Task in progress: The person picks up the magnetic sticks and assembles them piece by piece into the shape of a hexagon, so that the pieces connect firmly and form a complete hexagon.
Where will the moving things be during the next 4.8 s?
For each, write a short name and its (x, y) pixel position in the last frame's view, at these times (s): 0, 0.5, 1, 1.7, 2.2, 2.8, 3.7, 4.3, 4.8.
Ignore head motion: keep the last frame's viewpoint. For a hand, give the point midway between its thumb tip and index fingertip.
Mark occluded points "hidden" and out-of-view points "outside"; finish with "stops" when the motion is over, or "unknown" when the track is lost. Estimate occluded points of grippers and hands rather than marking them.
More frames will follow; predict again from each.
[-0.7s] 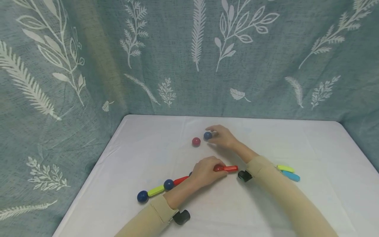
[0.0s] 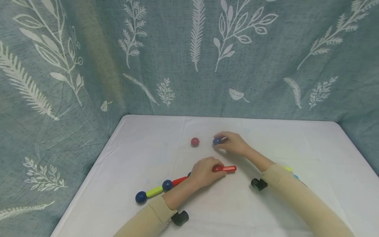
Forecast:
magnetic stick and ball chain: (184, 180) (183, 180) (184, 180) (208, 170) (205, 163) (212, 162) (209, 167) (210, 167) (206, 161)
blue magnetic ball: (217, 142) (238, 156) (241, 165) (240, 164) (250, 156) (248, 150) (237, 149) stops
left hand: (216, 168) (216, 168) (216, 168) (209, 167) (179, 171) (192, 181) (212, 198) (199, 178) (204, 184)
right hand: (207, 141) (227, 155) (230, 165) (221, 166) (230, 157) (230, 150) (221, 149) stops

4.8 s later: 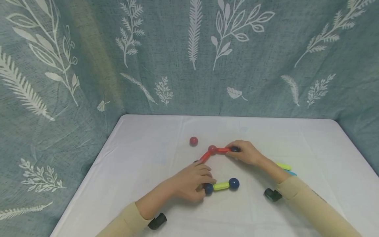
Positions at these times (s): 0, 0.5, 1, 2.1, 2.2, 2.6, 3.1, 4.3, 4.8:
magnetic stick and ball chain: (205, 160) (200, 165) (200, 166) (205, 179) (205, 179) (205, 179) (205, 179) (198, 186) (196, 190)
blue magnetic ball: (235, 150) (234, 150) (233, 149) (234, 151) (235, 151) (234, 151) (234, 152) (222, 154) (212, 156)
yellow-green magnetic stick: (284, 167) (284, 167) (284, 167) (284, 167) (284, 167) (280, 165) (277, 161) (233, 157) (224, 158)
left hand: (202, 183) (221, 185) (224, 190) (226, 149) (226, 150) (226, 150) (226, 150) (214, 153) (205, 156)
right hand: (218, 150) (217, 150) (216, 150) (248, 150) (254, 152) (271, 162) (266, 160) (226, 156) (220, 156)

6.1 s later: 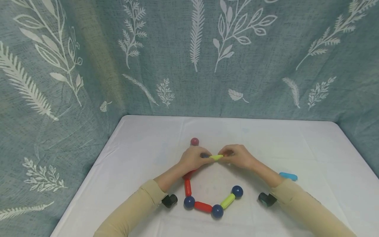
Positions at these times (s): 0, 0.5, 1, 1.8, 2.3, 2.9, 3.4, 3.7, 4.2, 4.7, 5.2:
magnetic stick and ball chain: (194, 192) (194, 193) (193, 192) (194, 193) (193, 193) (194, 193) (194, 193) (195, 192) (195, 192) (194, 192) (196, 181)
red magnetic ball: (195, 142) (195, 142) (195, 142) (228, 152) stops
light blue magnetic stick: (288, 176) (288, 176) (288, 176) (288, 176) (288, 176) (288, 176) (288, 176) (286, 175) (246, 168) (237, 164) (237, 168)
left hand: (205, 157) (205, 157) (205, 158) (204, 157) (204, 157) (217, 156) (218, 155) (218, 155) (218, 155) (217, 154) (226, 195)
right hand: (211, 156) (197, 140) (187, 141) (220, 151) (219, 155) (221, 155) (262, 166) (268, 173) (232, 162) (224, 158) (217, 155)

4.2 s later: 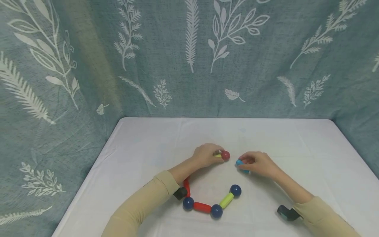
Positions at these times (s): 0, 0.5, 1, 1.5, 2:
magnetic stick and ball chain: (193, 193) (193, 193) (194, 182) (201, 173) (204, 173)
blue magnetic ball: hidden hidden (202, 160) (215, 151) (216, 154)
yellow-green magnetic stick: (218, 156) (217, 156) (214, 158) (226, 153) (228, 158)
red magnetic ball: (226, 155) (225, 155) (226, 154) (238, 155) (239, 162)
light blue magnetic stick: (243, 167) (234, 163) (234, 167) (240, 168) (239, 174)
left hand: (216, 155) (215, 154) (225, 195) (229, 195) (228, 188)
right hand: (230, 162) (222, 158) (215, 155) (227, 155) (228, 162)

